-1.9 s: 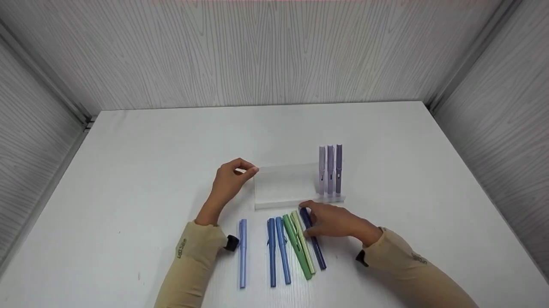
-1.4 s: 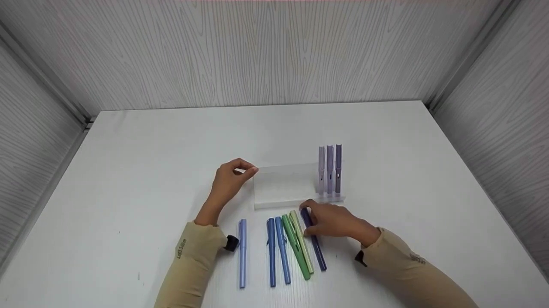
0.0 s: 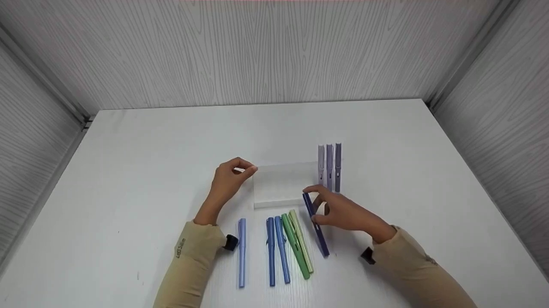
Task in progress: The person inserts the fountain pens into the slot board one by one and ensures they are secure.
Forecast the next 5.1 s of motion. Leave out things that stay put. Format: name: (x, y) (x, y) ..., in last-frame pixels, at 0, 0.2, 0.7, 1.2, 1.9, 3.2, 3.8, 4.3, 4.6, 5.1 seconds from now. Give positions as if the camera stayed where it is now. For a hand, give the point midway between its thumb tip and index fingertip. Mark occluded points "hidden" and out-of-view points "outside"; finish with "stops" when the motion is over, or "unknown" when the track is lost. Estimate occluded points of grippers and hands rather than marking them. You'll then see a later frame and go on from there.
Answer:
dark navy fountain pen: (316, 224) (315, 219) (318, 203) (316, 194) (314, 181) (316, 170) stops
right hand: (305, 202) (305, 196) (310, 180) (311, 171) (311, 161) (314, 152) (311, 157) stops

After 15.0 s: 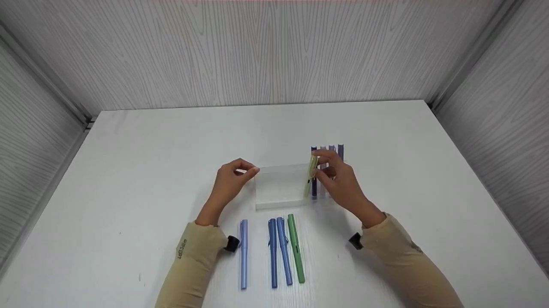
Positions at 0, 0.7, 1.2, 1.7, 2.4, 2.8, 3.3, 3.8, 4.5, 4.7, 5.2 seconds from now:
right hand: (309, 158) (307, 162) (305, 161) (305, 159) (303, 155) (302, 154) (302, 154) (306, 158) (300, 180) (296, 187) (291, 207)

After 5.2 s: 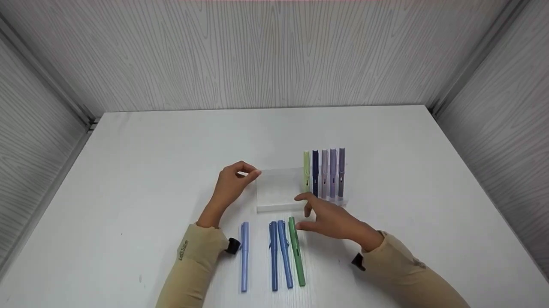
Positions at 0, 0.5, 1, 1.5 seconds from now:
right hand: (292, 209) (289, 222) (287, 226) (284, 227)

